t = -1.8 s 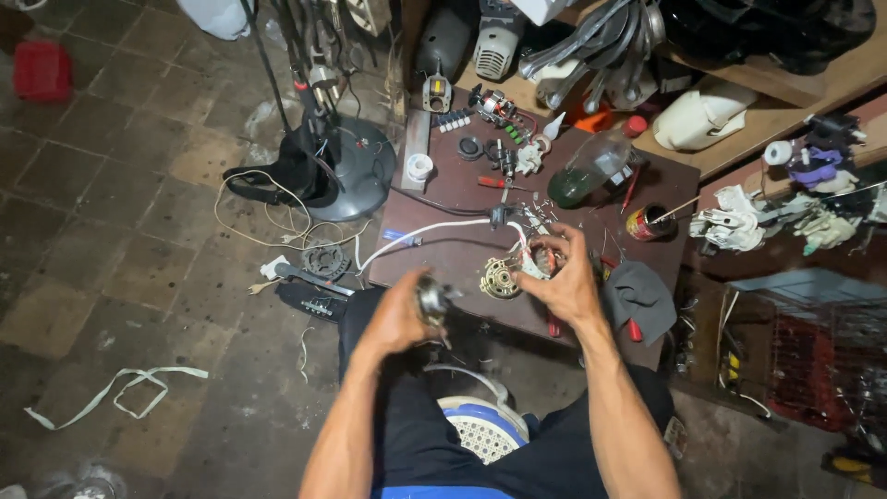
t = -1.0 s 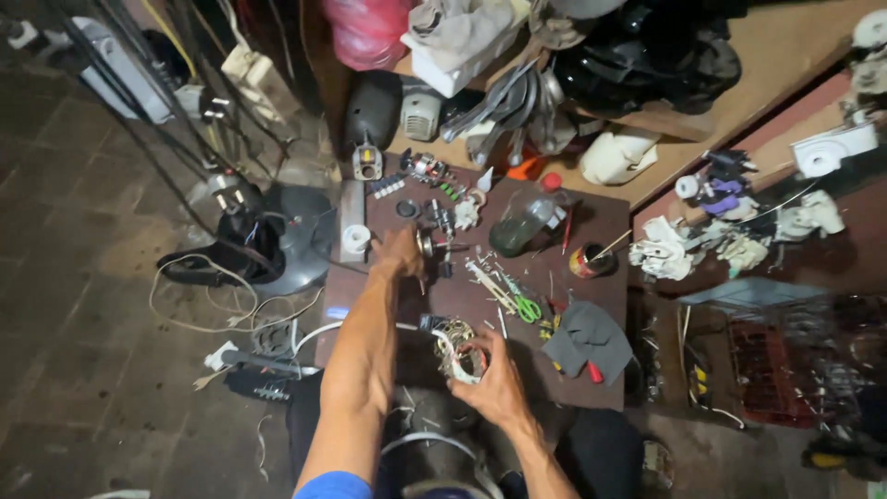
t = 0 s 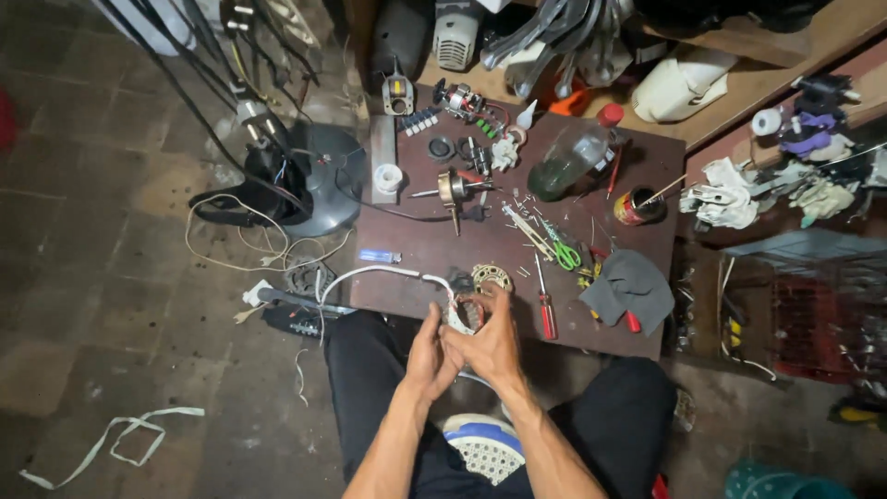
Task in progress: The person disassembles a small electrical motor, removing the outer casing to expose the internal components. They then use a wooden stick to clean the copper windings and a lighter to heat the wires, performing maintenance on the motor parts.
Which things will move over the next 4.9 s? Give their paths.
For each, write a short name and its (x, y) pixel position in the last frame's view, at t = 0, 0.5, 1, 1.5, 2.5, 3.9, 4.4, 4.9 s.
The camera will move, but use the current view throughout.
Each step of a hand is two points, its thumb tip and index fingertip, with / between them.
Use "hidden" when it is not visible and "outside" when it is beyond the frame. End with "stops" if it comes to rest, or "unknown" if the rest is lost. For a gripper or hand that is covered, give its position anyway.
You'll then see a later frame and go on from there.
motor stator with copper windings and white cable: (467, 315) (444, 322) (438, 320) (430, 333) (453, 313) (469, 337) stops
round brass-coloured motor end cover: (489, 279) (482, 291) (450, 187) (408, 158) (408, 184) stops
left hand: (435, 297)/(477, 309) (410, 310)/(453, 310) (403, 314)/(445, 306) (393, 324)/(439, 313) (419, 326)/(438, 275) (503, 382)/(453, 296) (495, 384)/(450, 303) (444, 373)/(452, 293)
right hand: (443, 332)/(484, 283) (483, 316)/(483, 270) (447, 203)/(474, 177) (396, 187)/(426, 146) (595, 289)/(612, 287) (512, 360)/(541, 345) (501, 363)/(531, 349) (533, 365)/(553, 363)

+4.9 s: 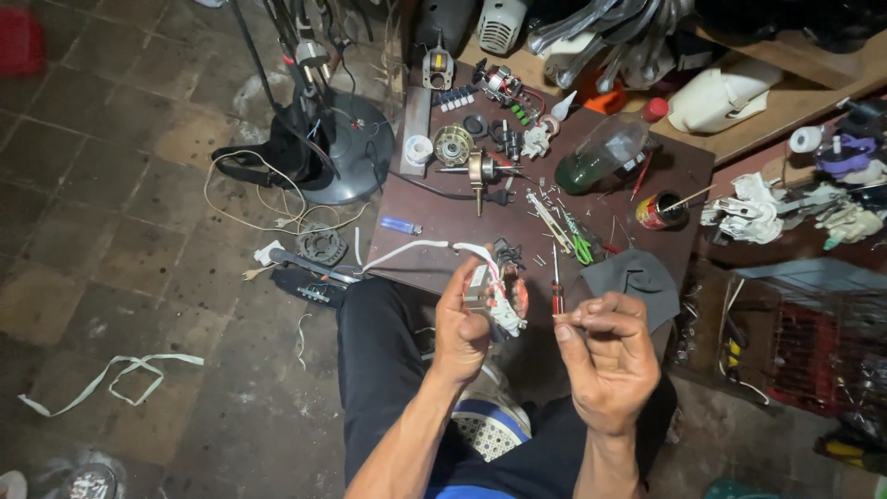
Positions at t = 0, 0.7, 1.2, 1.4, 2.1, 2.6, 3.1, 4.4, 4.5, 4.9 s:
motor stator with copper windings and white cable: (496, 295) (497, 302) (504, 306) (505, 307) (507, 313) (506, 317) (510, 318) (467, 286) stops
thin metal pick: (560, 317) (546, 326) (539, 327) (537, 327) (534, 330) (535, 332) (544, 331) hidden hidden hidden
left hand: (473, 327)/(482, 257) (491, 341)/(487, 265) (511, 355)/(491, 273) (514, 356)/(494, 273) (521, 376)/(492, 274) (520, 376)/(496, 274) (519, 379)/(498, 271) (440, 278)/(448, 256) (443, 277)/(452, 253) (450, 286)/(449, 261)
right hand: (563, 329)/(585, 328) (550, 339)/(572, 341) (538, 338)/(565, 335) (540, 338)/(566, 334) (538, 342)/(571, 340) (538, 341)/(573, 344) (547, 344)/(585, 342) (568, 259)/(565, 251) (617, 246)/(617, 237) (627, 237)/(623, 236)

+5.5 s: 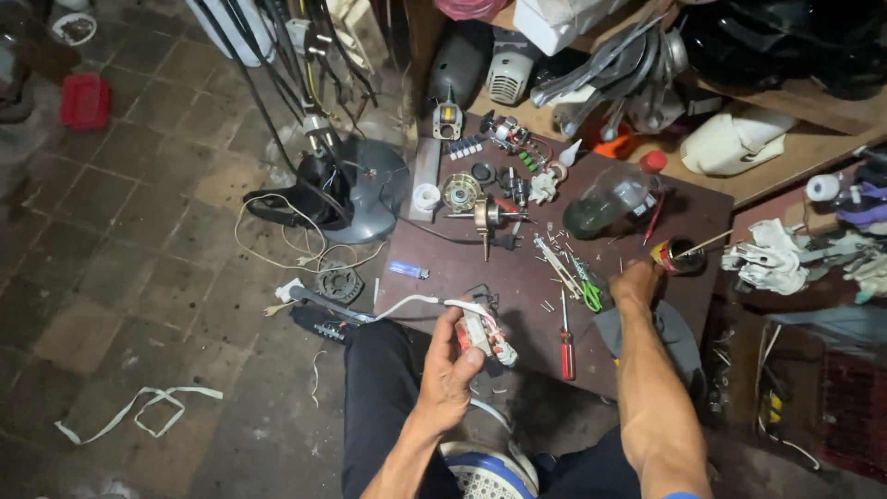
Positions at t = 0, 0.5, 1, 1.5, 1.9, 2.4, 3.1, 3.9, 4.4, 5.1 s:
motor stator with copper windings and white cable: (484, 335) (487, 335) (500, 330) (507, 336) (501, 337) (502, 339) (501, 336) (502, 338) (500, 339) (500, 346)
thin metal needle: (621, 265) (619, 258) (635, 279) (536, 366) (528, 366) (528, 363) (525, 361) stops
left hand: (478, 351)/(462, 308) (484, 355)/(469, 304) (504, 352)/(479, 305) (513, 360)/(487, 313) (510, 362)/(481, 315) (512, 363)/(484, 315) (510, 361)/(482, 312) (509, 362)/(480, 319) (507, 365)/(480, 319) (508, 371)/(479, 316)
right hand: (621, 276)/(625, 268) (618, 280)/(630, 260) (643, 282)/(657, 270) (542, 382)/(542, 360) (535, 380)/(536, 355) (534, 378)/(537, 353) (531, 377)/(534, 352) (530, 378)/(533, 355) (528, 380)/(530, 356) (530, 383)/(531, 364)

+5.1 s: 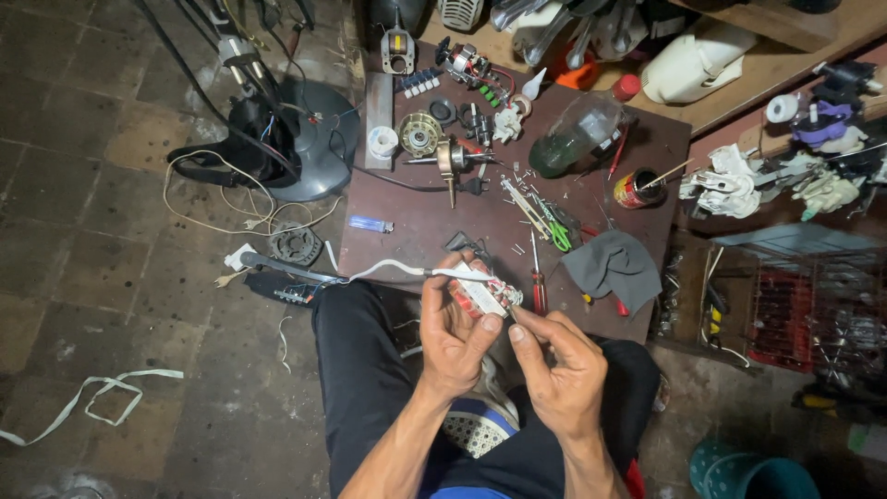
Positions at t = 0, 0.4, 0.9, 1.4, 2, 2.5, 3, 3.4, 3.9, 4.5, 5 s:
motor stator with copper windings and white cable: (482, 295) (482, 295) (490, 301) (481, 308) (440, 288) (439, 293) (447, 304) stops
pale yellow utility knife: (525, 209) (525, 209) (525, 209) (525, 209) (525, 209) (553, 193) (505, 334) (508, 343) (517, 342) (520, 339) (513, 346)
thin metal needle: (514, 316) (512, 318) (548, 320) (558, 334) (522, 245) (510, 265) stops
left hand: (493, 320)/(457, 265) (492, 320)/(457, 264) (507, 335)/(469, 260) (516, 349)/(472, 275) (447, 308)/(424, 266) (476, 318)/(437, 251) (504, 352)/(447, 255) (507, 353)/(451, 259) (506, 344)/(451, 262) (505, 332)/(437, 264) (503, 340)/(449, 266)
right hand: (517, 330)/(516, 311) (516, 333)/(517, 313) (540, 318)/(535, 304) (545, 320)/(529, 314) (520, 235)/(525, 233) (548, 207)/(554, 195) (526, 353)/(512, 321) (526, 362)/(513, 334) (527, 356)/(516, 332) (522, 347)/(515, 336) (526, 361)/(516, 337)

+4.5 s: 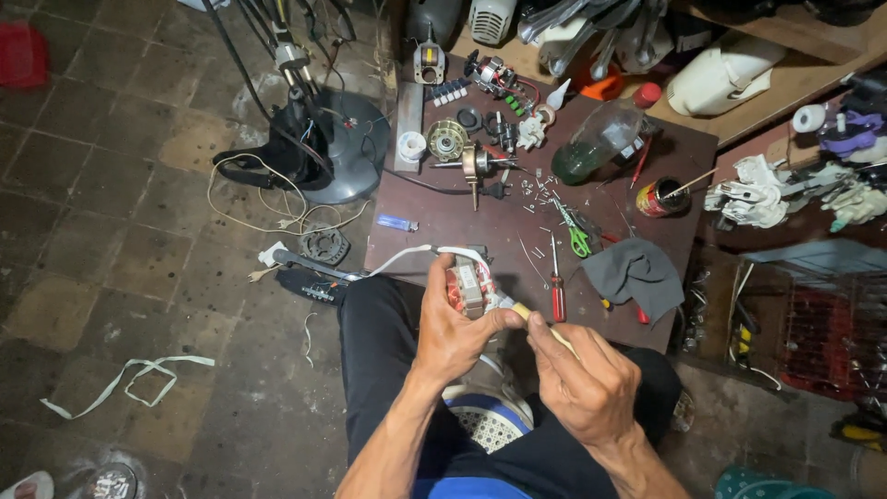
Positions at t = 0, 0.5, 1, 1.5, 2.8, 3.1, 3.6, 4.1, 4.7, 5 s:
motor stator with copper windings and white cable: (470, 287) (467, 290) (468, 293) (466, 296) (471, 294) (471, 295) (471, 298) (471, 298) (477, 309) (477, 310)
pale yellow utility knife: (535, 322) (527, 327) (527, 325) (531, 322) (534, 333) (533, 331) (536, 336) (549, 333) (547, 305) (545, 299)
left hand: (520, 314)/(459, 254) (519, 324)/(470, 255) (518, 323)/(471, 256) (515, 316)/(463, 265) (518, 325)/(473, 255) (518, 320)/(474, 261) (517, 326)/(473, 264) (518, 339)/(463, 255) (505, 357)/(484, 265) (500, 358)/(488, 265)
right hand: (537, 331)/(530, 317) (540, 343)/(531, 319) (539, 340)/(530, 317) (533, 330)/(530, 315) (542, 344)/(539, 316) (540, 341)/(537, 316) (537, 345)/(537, 318) (549, 345)/(543, 318) (503, 320)/(513, 294) (501, 327)/(512, 300)

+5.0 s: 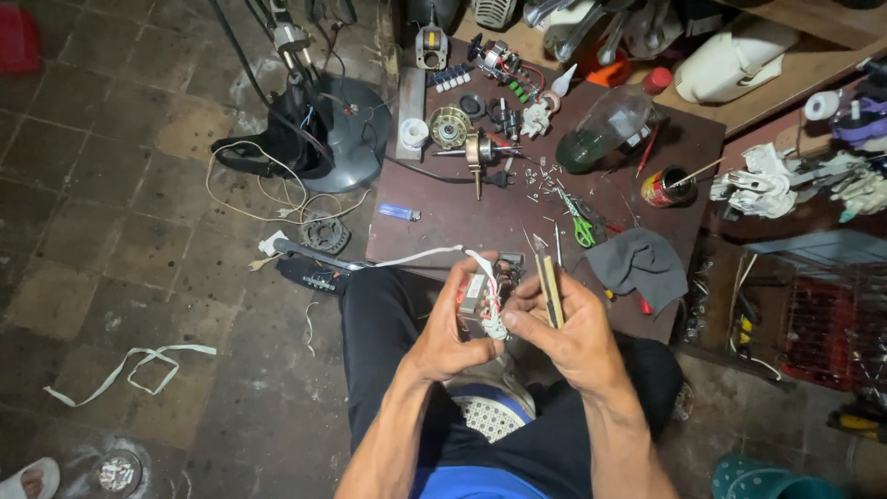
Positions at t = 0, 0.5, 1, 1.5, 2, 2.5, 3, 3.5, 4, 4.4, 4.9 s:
motor stator with copper windings and white cable: (481, 299) (486, 307) (485, 292) (490, 295) (491, 297) (490, 298) (487, 296) (489, 295) (493, 293) (491, 287) (495, 284)
pale yellow utility knife: (550, 288) (549, 277) (573, 276) (580, 338) (576, 307) (574, 299) (597, 305) (579, 304) (577, 292) (575, 303) (574, 335)
left hand: (504, 348)/(493, 254) (505, 355)/(498, 267) (513, 333)/(491, 258) (514, 331)/(489, 254) (521, 317)/(489, 263) (526, 327)/(484, 262) (532, 326)/(478, 268) (532, 329)/(484, 266) (532, 339)/(494, 266) (528, 325)/(486, 256) (525, 309)/(491, 244)
right hand: (505, 316)/(517, 289) (508, 319)/(521, 298) (525, 309)/(541, 293) (530, 334)/(550, 335) (523, 314)/(543, 303) (532, 317)/(544, 296) (542, 314)/(569, 305) (555, 302)/(544, 291) (546, 301)/(542, 301) (542, 313)/(540, 313) (539, 320)/(536, 318)

